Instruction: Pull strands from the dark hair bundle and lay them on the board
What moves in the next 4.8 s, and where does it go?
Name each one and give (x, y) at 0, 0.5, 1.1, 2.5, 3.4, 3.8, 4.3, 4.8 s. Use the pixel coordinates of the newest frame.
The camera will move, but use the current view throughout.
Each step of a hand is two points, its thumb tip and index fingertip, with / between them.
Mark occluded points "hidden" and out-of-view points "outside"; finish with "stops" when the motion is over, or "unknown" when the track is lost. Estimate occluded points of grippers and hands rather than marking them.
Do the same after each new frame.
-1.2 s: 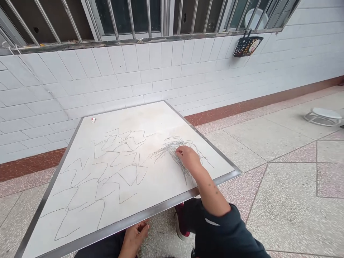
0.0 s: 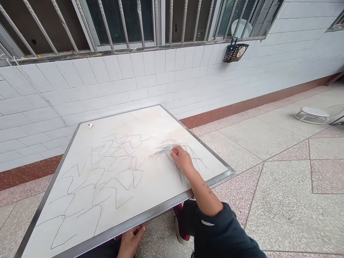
thin dark wire strand: hidden hidden (175, 150) (163, 233) outside outside outside outside
left hand: (145, 226)/(145, 224) (144, 226)/(145, 225) (148, 229)/(148, 226) (137, 244)/(142, 225) outside/(127, 241) outside/(111, 247) outside/(107, 249) outside/(113, 251)
right hand: (173, 153)/(173, 152) (175, 150)/(174, 151) (175, 148)/(176, 145) (153, 223)/(145, 217) outside/(128, 252) outside outside outside

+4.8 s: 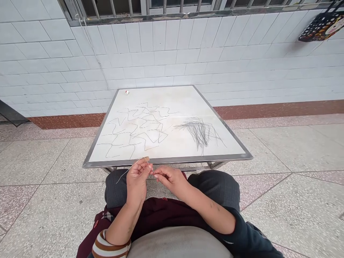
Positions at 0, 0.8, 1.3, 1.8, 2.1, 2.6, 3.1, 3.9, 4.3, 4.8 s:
thin dark wire strand: (152, 172) (156, 173) (157, 172) (158, 172) (157, 168) (159, 167) (161, 166) (165, 160) (159, 161) (159, 161)
left hand: (151, 165)/(148, 160) (158, 170)/(155, 162) (158, 169)/(155, 160) (157, 168)/(154, 159) (153, 164)/(147, 156) (160, 169)/(155, 156) (161, 169)/(157, 156) (158, 167)/(157, 157) (144, 161)/(141, 153) (142, 163)/(138, 151)
right hand: (156, 176)/(153, 176) (163, 177)/(159, 182) (162, 177)/(161, 180) (163, 176)/(163, 174) (164, 168)/(164, 161) (163, 167)/(160, 165) (164, 164)/(163, 164) (168, 161)/(167, 162) stops

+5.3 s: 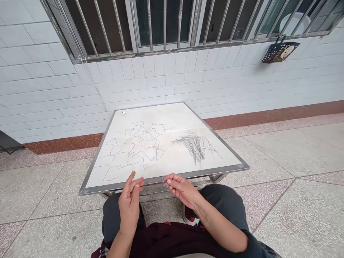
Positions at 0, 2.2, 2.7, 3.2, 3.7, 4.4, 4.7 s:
thin dark wire strand: (160, 181) (161, 148) hidden hidden hidden hidden hidden
thin dark wire strand: hidden hidden hidden (191, 143) (180, 145) (167, 193) (165, 196)
right hand: (168, 180)/(166, 180) (171, 149)/(168, 150) (189, 148)/(188, 148) (190, 143)/(189, 144) (181, 148)/(182, 149) (172, 201)/(170, 202) (170, 203)/(169, 205)

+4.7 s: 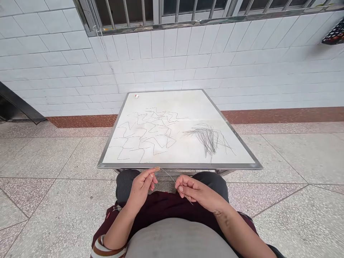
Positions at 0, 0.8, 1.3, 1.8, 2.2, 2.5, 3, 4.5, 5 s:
thin dark wire strand: (174, 181) (192, 162) (182, 168) (149, 171) (147, 169) (153, 170) (162, 174) (163, 176) (165, 179)
left hand: (154, 174)/(159, 169) (174, 168)/(175, 158) (169, 171)/(171, 164) (145, 159)/(146, 153) (146, 162)/(146, 156) (153, 163)/(154, 157) (160, 171)/(162, 165) (158, 170)/(158, 162) (164, 174)/(163, 161)
right hand: (179, 187)/(177, 189) (193, 161)/(189, 164) (184, 164)/(180, 166) (150, 173)/(152, 178) (149, 171)/(150, 177) (157, 174)/(154, 177) (168, 183)/(163, 186) (170, 174)/(167, 175) (171, 172)/(169, 176)

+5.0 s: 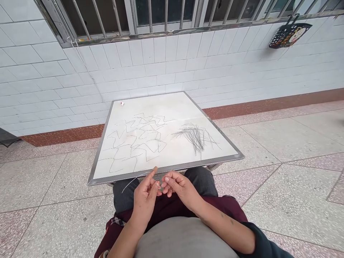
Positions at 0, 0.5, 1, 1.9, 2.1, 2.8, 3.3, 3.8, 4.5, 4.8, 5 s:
thin dark wire strand: (161, 186) (160, 183) (165, 168) (158, 150) (159, 151) hidden hidden hidden hidden hidden hidden
left hand: (159, 182)/(157, 169) (159, 181)/(157, 168) (152, 182)/(153, 176) (144, 185)/(147, 184) stops
right hand: (166, 178)/(164, 182) (164, 177)/(163, 182) (174, 161)/(171, 164) (163, 149)/(162, 152) (164, 149)/(162, 153) (186, 142)/(185, 143) (189, 139)/(189, 140) (190, 140)/(191, 141) (196, 138)/(195, 139) (194, 137)/(195, 138) (194, 134)/(194, 136)

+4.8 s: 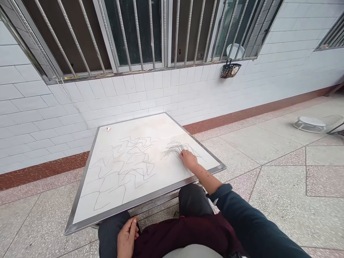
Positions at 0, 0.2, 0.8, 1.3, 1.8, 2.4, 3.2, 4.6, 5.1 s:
thin dark wire strand: hidden hidden hidden (175, 153) (180, 179) (153, 214) (149, 219) (149, 211) (150, 210)
left hand: (136, 221)/(139, 219) (136, 221)/(138, 219) (137, 220)/(140, 218) (137, 221)/(139, 219) (138, 214)/(141, 209) (142, 200)/(143, 193) (136, 203)/(137, 196) (140, 205)/(135, 194) (140, 203)/(139, 195)
right hand: (181, 155)/(182, 156) (181, 152)/(181, 154) (174, 156)/(176, 155) (173, 154)/(174, 154) (171, 167)/(171, 168) (154, 196)/(151, 197) (145, 209)/(147, 212) (154, 212)/(153, 210) (157, 209)/(153, 208)

